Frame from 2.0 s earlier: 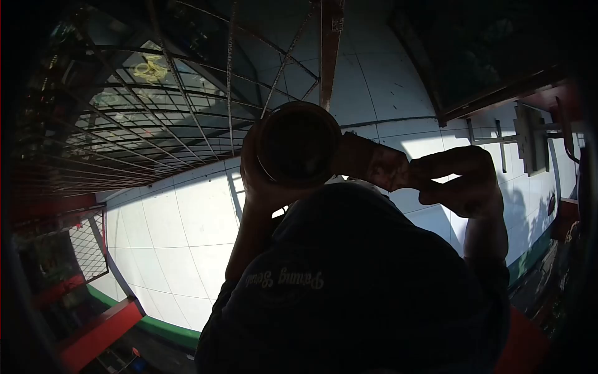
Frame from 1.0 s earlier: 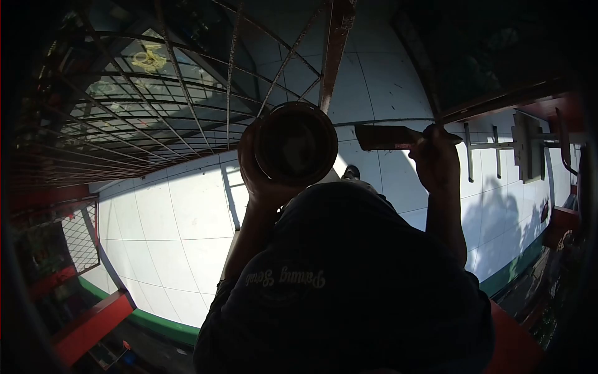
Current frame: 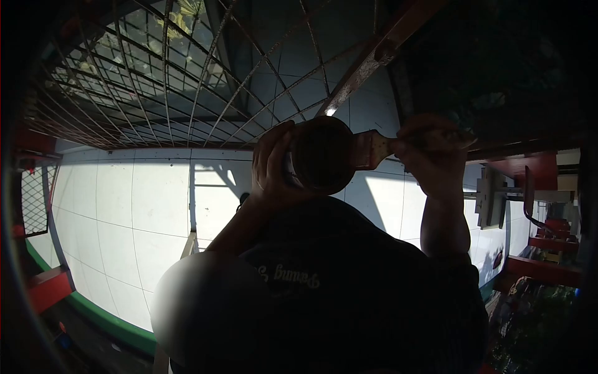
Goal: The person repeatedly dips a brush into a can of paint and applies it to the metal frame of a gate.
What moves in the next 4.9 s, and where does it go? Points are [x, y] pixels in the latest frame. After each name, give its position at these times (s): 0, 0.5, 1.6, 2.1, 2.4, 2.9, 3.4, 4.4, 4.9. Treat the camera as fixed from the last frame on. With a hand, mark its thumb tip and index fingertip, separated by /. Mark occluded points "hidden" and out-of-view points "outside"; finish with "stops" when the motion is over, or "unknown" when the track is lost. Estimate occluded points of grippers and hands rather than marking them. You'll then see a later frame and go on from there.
open can of brown paint: [320, 155] [315, 158] [307, 144] [308, 148] [307, 149] [310, 139] [319, 130] [301, 120] [281, 112]
wooden-handled paintbrush: [392, 146] [354, 138] [388, 137] [389, 135] [386, 143] [404, 134] [420, 166] hidden hidden
left hand: [333, 180]/[290, 133] [328, 182]/[280, 135] [317, 168]/[278, 123] [315, 171]/[281, 128] [315, 172]/[281, 128] [316, 167]/[276, 118] [329, 169]/[281, 106] [329, 161]/[254, 105] [308, 153]/[237, 98]
right hand: [391, 146]/[400, 133] [331, 148]/[336, 140] [406, 144]/[410, 131] [402, 114]/[404, 112] [403, 135]/[408, 126] [423, 139]/[429, 128] [433, 187]/[435, 184] unknown

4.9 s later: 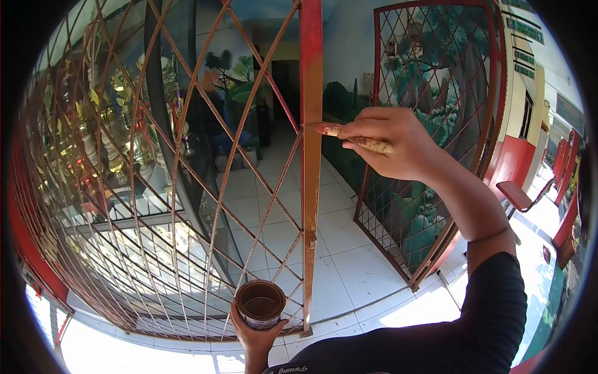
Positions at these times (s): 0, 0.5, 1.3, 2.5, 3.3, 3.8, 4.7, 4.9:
open can of brown paint: [260, 304] [261, 302] [263, 303] [269, 309] [267, 312] [256, 322] [303, 307] [305, 306]
wooden-handled paintbrush: [342, 133] [340, 143] [337, 18] [331, 46] outside [404, 211] [418, 326] [418, 335]
left hand: [285, 323]/[232, 301] [286, 321]/[233, 299] [288, 321]/[234, 301] [293, 327]/[239, 306] [292, 330]/[237, 310] [283, 339]/[228, 320] [332, 319]/[280, 306] [332, 320]/[278, 305]
right hand: [352, 143]/[344, 133] [341, 155]/[340, 148] [344, 12]/[345, 7] [332, 37]/[331, 34] outside [408, 219]/[409, 209] [425, 343]/[426, 343] [417, 331]/[418, 327]

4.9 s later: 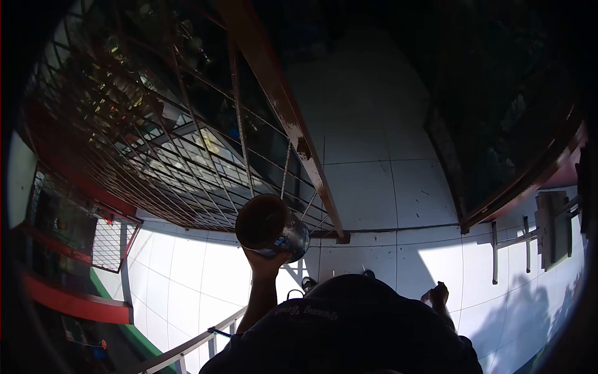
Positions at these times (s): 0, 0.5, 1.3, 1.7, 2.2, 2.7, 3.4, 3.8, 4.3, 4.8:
open can of brown paint: [270, 228] [270, 235] [278, 230] [239, 219] [229, 220] [236, 224] [228, 231] [230, 229] [231, 219] [233, 218]
wooden-handled paintbrush: [430, 295] [416, 289] [413, 269] [405, 262] [387, 244] [244, 199] [213, 213] [211, 209] [225, 224] [250, 190]
left hand: [291, 254]/[247, 220] [290, 262]/[248, 225] [295, 254]/[263, 213] [253, 244]/[232, 199] [235, 249]/[218, 201] [250, 246]/[216, 208] [244, 246]/[208, 218] [246, 245]/[210, 216] [247, 236]/[212, 208] [249, 236]/[214, 207]
right hand: [431, 290]/[435, 286] [412, 290]/[416, 290] [406, 271]/[410, 265] [395, 292]/[402, 291] [385, 245]/[391, 245] [240, 187]/[244, 171] [215, 213]/[210, 209] [212, 205]/[209, 200] [231, 232]/[220, 223] [246, 178]/[248, 167]

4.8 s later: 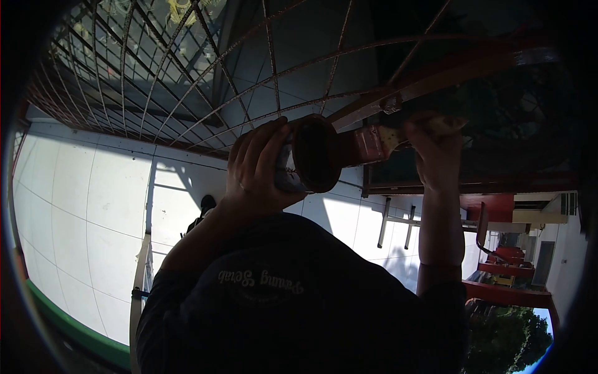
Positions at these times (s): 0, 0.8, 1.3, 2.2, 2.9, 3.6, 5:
open can of brown paint: [309, 154] [307, 154] [331, 131] [288, 124] [296, 128] [280, 125] [271, 129]
wooden-handled paintbrush: [392, 139] [414, 146] [546, 135] hidden hidden hidden hidden
left hand: [310, 183]/[288, 125] [309, 185]/[280, 124] [331, 179]/[303, 92] [296, 166]/[247, 93] [303, 171]/[259, 97] [290, 167]/[243, 97] [283, 172]/[231, 103]
right hand: [406, 127]/[410, 114] [437, 135]/[432, 126] [557, 157]/[558, 148] unknown

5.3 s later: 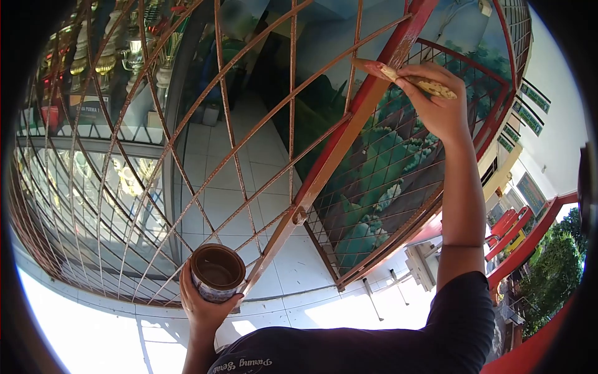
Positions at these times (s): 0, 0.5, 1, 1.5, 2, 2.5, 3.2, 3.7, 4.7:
open can of brown paint: [218, 272] [215, 280] [206, 286] [190, 284] [175, 282] [185, 283] [194, 278] [200, 277] hidden
wooden-handled paintbrush: [396, 76] [396, 95] [419, 42] outside outside outside [440, 2] outside outside
left hand: [238, 297]/[187, 263] [238, 304]/[183, 271] [233, 308]/[175, 278] unknown
right hand: [399, 80]/[400, 71] [397, 99]/[401, 88] [425, 41]/[423, 37] outside outside outside [444, 7]/[442, 2] outside outside

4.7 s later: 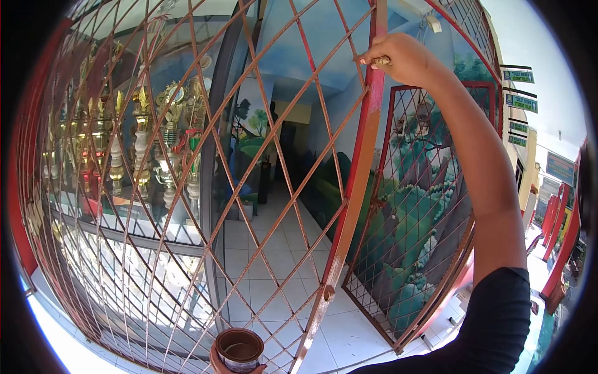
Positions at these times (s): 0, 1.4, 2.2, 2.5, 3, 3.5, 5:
wooden-handled paintbrush: [372, 60] [329, 40] [345, 36] [355, 37] [354, 39] [310, 43] [302, 11]
right hand: [375, 59]/[366, 55] [326, 36]/[325, 29] [349, 28]/[352, 29] [353, 29]/[356, 31] [352, 31]/[355, 34] [307, 35]/[331, 47] [303, 13]/[314, 10]

